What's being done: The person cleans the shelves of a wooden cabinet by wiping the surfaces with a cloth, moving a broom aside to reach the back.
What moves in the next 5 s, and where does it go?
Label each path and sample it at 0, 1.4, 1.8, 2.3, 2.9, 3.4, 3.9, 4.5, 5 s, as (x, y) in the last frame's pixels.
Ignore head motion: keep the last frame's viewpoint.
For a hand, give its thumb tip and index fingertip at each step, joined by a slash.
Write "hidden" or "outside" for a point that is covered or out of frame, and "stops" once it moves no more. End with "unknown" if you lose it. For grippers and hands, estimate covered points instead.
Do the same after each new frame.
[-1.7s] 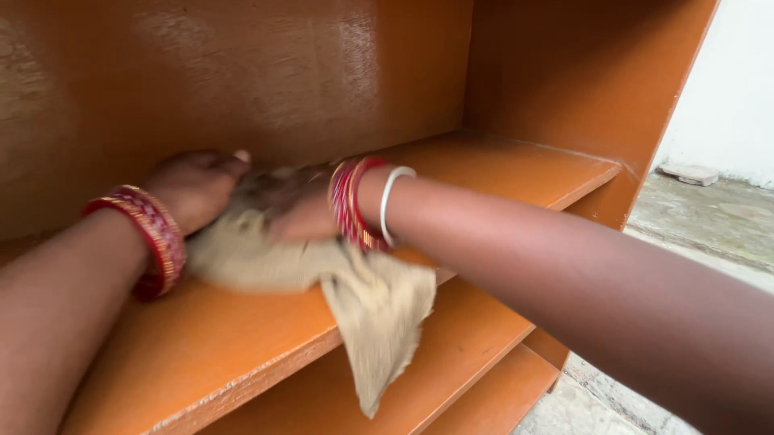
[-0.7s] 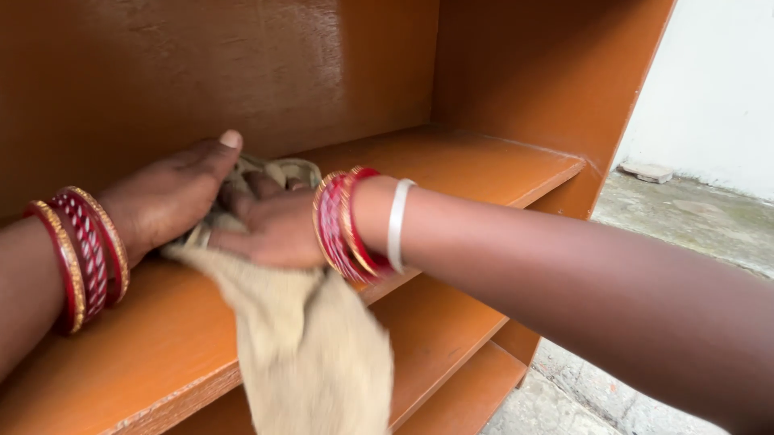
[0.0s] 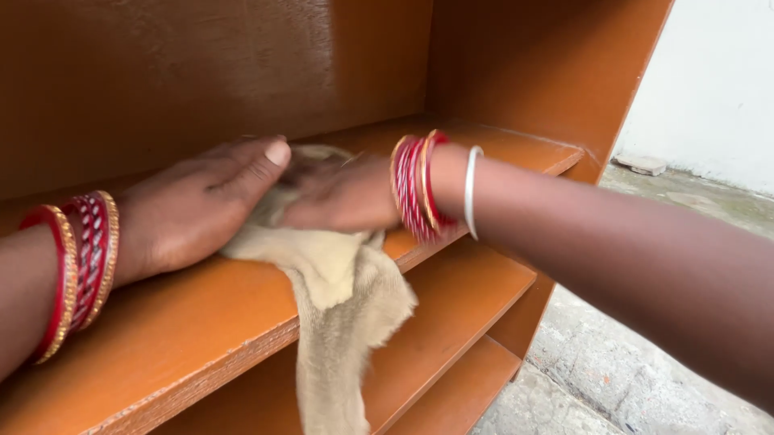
beige cleaning cloth: (327, 266) (329, 187) (286, 296) (192, 325) (173, 213) (206, 234) (162, 240) (118, 255) (109, 266)
left hand: (274, 147)/(269, 146) (297, 196)/(277, 150) (291, 185)/(281, 177) (220, 173)/(219, 197) (74, 74)/(115, 103) (228, 175)/(237, 168) (173, 194)/(180, 188) (166, 173)/(181, 214) (145, 187)/(161, 196)
right hand: (297, 236)/(268, 186) (328, 193)/(326, 165) (274, 242)/(269, 253) (189, 325)/(195, 309) (194, 186)/(202, 164) (222, 228)/(247, 183) (153, 236)/(188, 193) (120, 244)/(155, 198) (96, 269)/(154, 201)

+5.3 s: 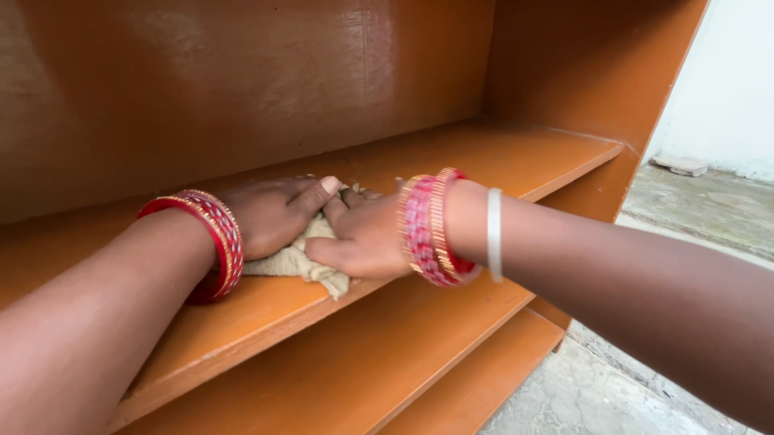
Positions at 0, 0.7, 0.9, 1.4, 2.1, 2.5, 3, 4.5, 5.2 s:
beige cleaning cloth: (302, 249) (209, 279) (230, 273) (137, 262) (67, 257) (139, 320) outside outside outside
left hand: (333, 183)/(329, 189) (231, 211)/(230, 210) (257, 205)/(263, 199) (157, 210)/(157, 204) (83, 208)/(87, 211) (141, 250)/(152, 235) outside outside/(14, 237) outside
right hand: (308, 248)/(339, 195) (204, 286)/(244, 215) (224, 284)/(270, 208) (126, 278)/(163, 207) (44, 274)/(92, 238) (111, 336)/(172, 240) outside/(10, 226) outside/(48, 257) outside

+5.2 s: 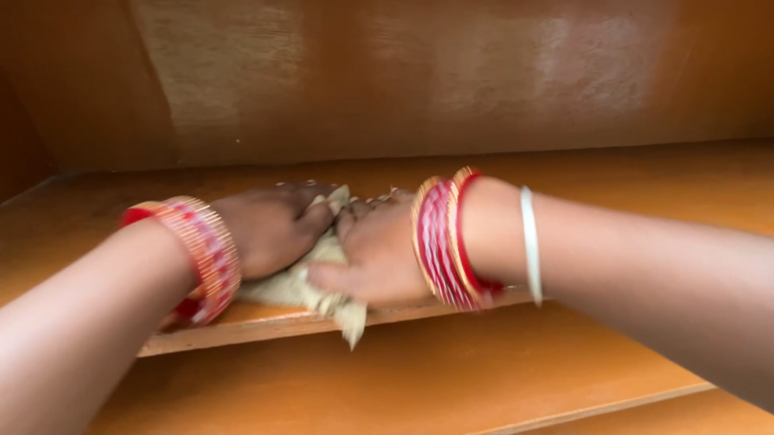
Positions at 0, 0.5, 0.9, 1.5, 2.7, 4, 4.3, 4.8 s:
beige cleaning cloth: (312, 266) (208, 211) (242, 261) (134, 253) (169, 257) (201, 294) (345, 219) (323, 256)
left hand: (327, 210)/(323, 207) (207, 174)/(197, 170) (256, 209)/(247, 191) (133, 211)/(119, 198) (199, 203)/(187, 191) (178, 243)/(173, 219) (340, 207)/(342, 200) (329, 226)/(305, 238)
right hand: (301, 273)/(342, 198) (204, 224)/(245, 176) (235, 279)/(274, 211) (135, 270)/(184, 206) (157, 274)/(224, 199) (185, 288)/(207, 238) (345, 224)/(360, 198) (325, 270)/(331, 212)

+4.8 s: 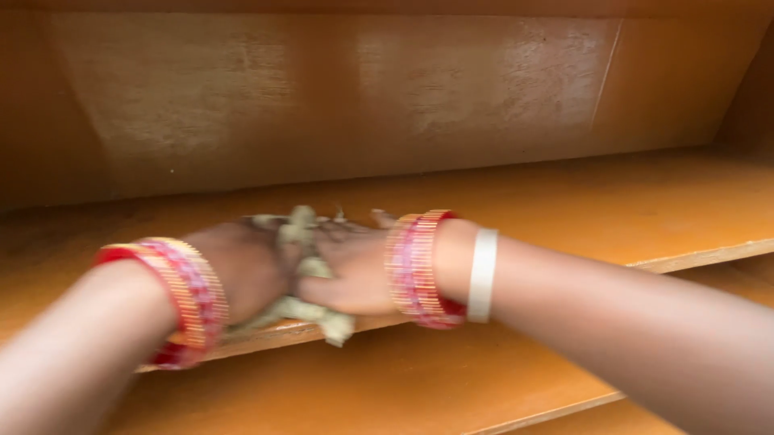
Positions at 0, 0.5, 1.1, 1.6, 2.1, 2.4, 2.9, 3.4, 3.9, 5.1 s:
beige cleaning cloth: (296, 275) (337, 213) (444, 226) (347, 271) (422, 227) (420, 275) (489, 220) (467, 249) (511, 225) (569, 254)
left hand: (301, 247)/(279, 259) (327, 194)/(309, 200) (436, 233)/(414, 225) (354, 243)/(328, 257) (425, 219)/(403, 213) (428, 246)/(409, 241) (496, 198)/(475, 188) (490, 225)/(474, 207) (510, 207)/(494, 192) (588, 231)/(564, 208)
right hand: (298, 289)/(303, 233) (335, 216)/(364, 183) (452, 231)/(457, 198) (347, 279)/(367, 223) (429, 230)/(456, 230) (426, 283)/(432, 227) (503, 219)/(514, 197) (480, 255)/(488, 214) (527, 231)/(552, 205) (588, 259)/(612, 218)

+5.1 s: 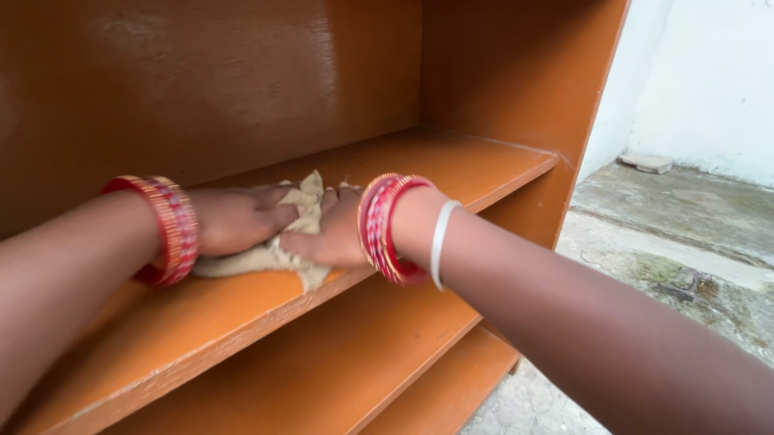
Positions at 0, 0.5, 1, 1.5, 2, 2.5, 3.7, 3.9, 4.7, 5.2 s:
beige cleaning cloth: (288, 236) (351, 205) (363, 198) (432, 218) (450, 197) (487, 188) (490, 200) (484, 218) (298, 331) (86, 426)
left hand: (298, 210)/(292, 190) (350, 190)/(342, 174) (359, 187)/(346, 172) (433, 202)/(438, 187) (447, 180)/(436, 172) (487, 172)/(480, 164) (487, 179)/(469, 170) (488, 189)/(468, 181) (285, 291)/(271, 286) (72, 379)/(61, 354)
right hand: (284, 239)/(325, 193) (354, 209)/(399, 171) (370, 197)/(400, 164) (437, 216)/(457, 179) (459, 193)/(473, 170) (504, 180)/(522, 159) (500, 200)/(524, 180) (501, 216)/(516, 184) (331, 357)/(335, 263) outside/(162, 332)

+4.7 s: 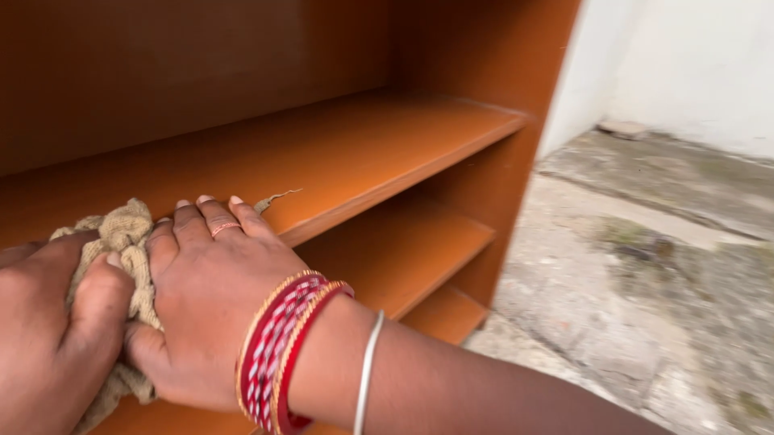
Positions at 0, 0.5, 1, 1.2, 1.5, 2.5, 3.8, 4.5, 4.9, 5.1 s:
beige cleaning cloth: (121, 296) outside outside outside hidden hidden outside outside outside outside
left hand: (107, 251)/(103, 246) outside outside unknown
right hand: (144, 326)/(177, 221) outside outside unknown

